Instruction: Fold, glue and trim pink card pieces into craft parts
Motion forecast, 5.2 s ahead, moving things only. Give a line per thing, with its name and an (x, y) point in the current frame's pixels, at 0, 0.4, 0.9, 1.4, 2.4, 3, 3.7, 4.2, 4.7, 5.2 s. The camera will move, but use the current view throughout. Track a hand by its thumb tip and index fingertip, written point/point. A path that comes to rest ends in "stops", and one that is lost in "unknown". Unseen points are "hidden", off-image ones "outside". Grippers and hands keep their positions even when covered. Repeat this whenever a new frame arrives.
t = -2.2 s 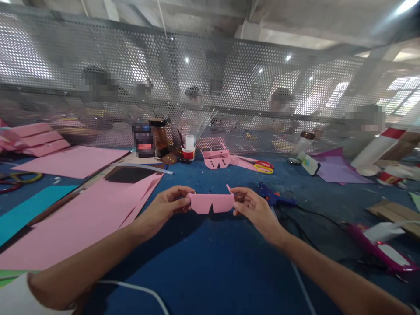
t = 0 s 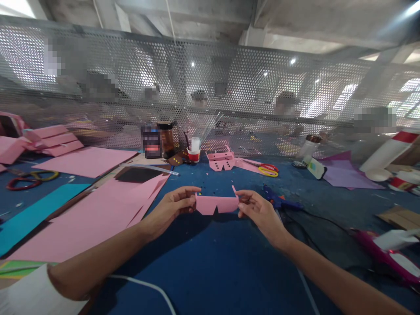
plain pink paper glasses: (217, 203) (216, 204) (216, 204) (226, 208) (227, 202) (227, 200) (228, 198) stops
left hand: (198, 199)/(201, 191) (198, 198)/(199, 195) (198, 197)/(200, 194) (201, 194)/(204, 186) (227, 210)/(226, 211) (227, 215)/(226, 216) (227, 219)/(226, 220) (228, 216)/(221, 205) (229, 218)/(223, 211) (230, 216)/(224, 219)
right hand: (240, 204)/(235, 195) (240, 205)/(235, 196) (239, 205)/(235, 196) (238, 209)/(232, 201) (230, 215)/(233, 214) (231, 216)/(231, 217) (231, 220)/(230, 218) (230, 222)/(230, 220) (229, 223)/(230, 223) (228, 225)/(228, 224)

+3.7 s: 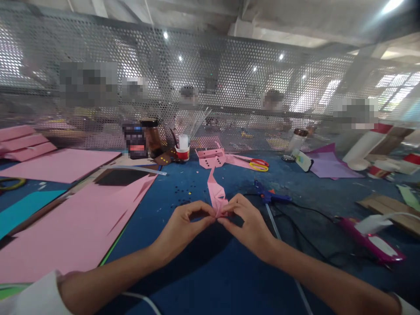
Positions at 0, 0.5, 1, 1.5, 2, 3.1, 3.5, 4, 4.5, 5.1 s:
left hand: (217, 218)/(216, 219) (218, 215)/(211, 204) (219, 217)/(213, 209) (219, 215)/(214, 218) (218, 218)/(214, 218) (217, 214)/(214, 212) stops
right hand: (221, 218)/(220, 216) (220, 220)/(220, 218) (219, 222)/(220, 222) (219, 224)/(219, 223) (219, 223)/(221, 222) (221, 214)/(231, 200) (218, 215)/(217, 212) (216, 216)/(215, 214) (216, 217)/(217, 219) (218, 213)/(223, 219)

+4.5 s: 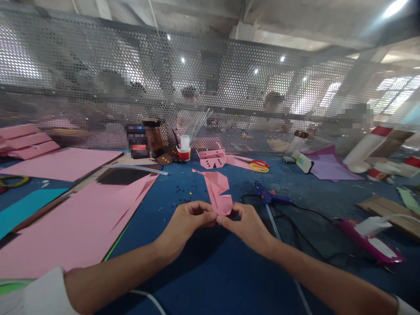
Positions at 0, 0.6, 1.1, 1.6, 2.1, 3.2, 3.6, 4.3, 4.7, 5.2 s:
left hand: (219, 214)/(216, 215) (217, 216)/(215, 214) (218, 219)/(213, 215) (217, 214)/(214, 212) (220, 217)/(215, 221) (219, 216)/(213, 221) (218, 217)/(212, 220) (220, 220)/(214, 224) stops

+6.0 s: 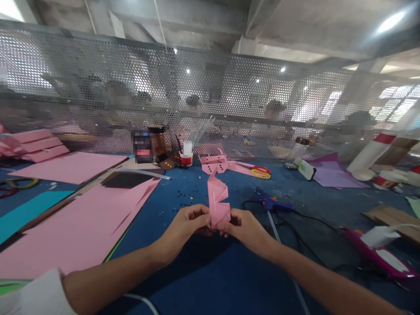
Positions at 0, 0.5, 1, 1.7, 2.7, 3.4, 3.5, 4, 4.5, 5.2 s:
plain pink paper glasses: (219, 202) (215, 203) (214, 209) (211, 211) (207, 219) (190, 288) (191, 292) (203, 293) (192, 297) (189, 301)
left hand: (216, 218)/(216, 222) (217, 217)/(212, 219) (207, 207)/(206, 189) (198, 211)/(196, 198) (189, 202)/(193, 205) (199, 227)/(204, 238) (203, 228)/(207, 240) (220, 224)/(216, 233) (217, 225)/(215, 233) (216, 229)/(213, 234)
right hand: (216, 225)/(216, 227) (219, 227)/(218, 222) (223, 219)/(226, 220) (229, 204)/(225, 208) (227, 207)/(224, 210) (221, 211)/(218, 204) (219, 216)/(216, 210) (221, 220)/(220, 221) (220, 225)/(218, 225) (221, 231)/(217, 231)

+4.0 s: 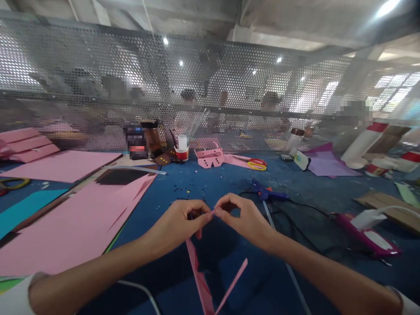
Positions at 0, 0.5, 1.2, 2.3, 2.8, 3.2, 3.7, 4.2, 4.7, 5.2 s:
plain pink paper glasses: (200, 278) (189, 282) (187, 286) (183, 284) (183, 284) (177, 285) (177, 284) (180, 281) (177, 285) (180, 285)
left hand: (215, 214)/(212, 223) (213, 215)/(211, 223) (212, 219)/(210, 224) (213, 218)/(212, 225) (214, 221)/(213, 226) (213, 226)/(213, 227) (214, 222)/(213, 224) stops
right hand: (217, 210)/(216, 211) (216, 215)/(214, 216) (217, 221)/(213, 222) (215, 220)/(214, 219) (217, 220)/(214, 220) (219, 224)/(216, 225) (216, 221)/(215, 223) (216, 218)/(218, 223) stops

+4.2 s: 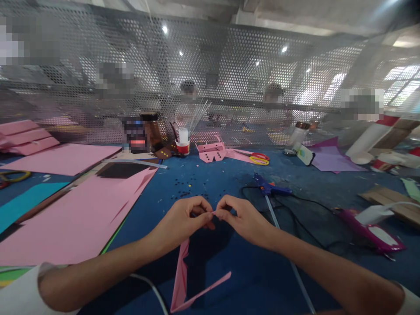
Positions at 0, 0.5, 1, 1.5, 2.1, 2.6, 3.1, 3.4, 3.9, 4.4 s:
plain pink paper glasses: (181, 273) (179, 277) (181, 277) (186, 267) (188, 242) (190, 236) (184, 198) stops
left hand: (217, 214)/(214, 217) (216, 216)/(214, 218) (214, 216)/(214, 217) (213, 210)/(210, 211) (200, 193)/(196, 190) (195, 193)/(191, 186) (208, 228)/(204, 235) (202, 223)/(204, 230) (207, 224)/(209, 225) (207, 223)/(209, 228)
right hand: (217, 212)/(219, 217) (216, 212)/(217, 217) (214, 212)/(217, 216) (220, 201)/(216, 203) (217, 241)/(212, 233) (214, 225)/(213, 221) (213, 222)/(212, 216) (214, 217)/(215, 216) (212, 219)/(213, 219) (210, 222)/(212, 224)

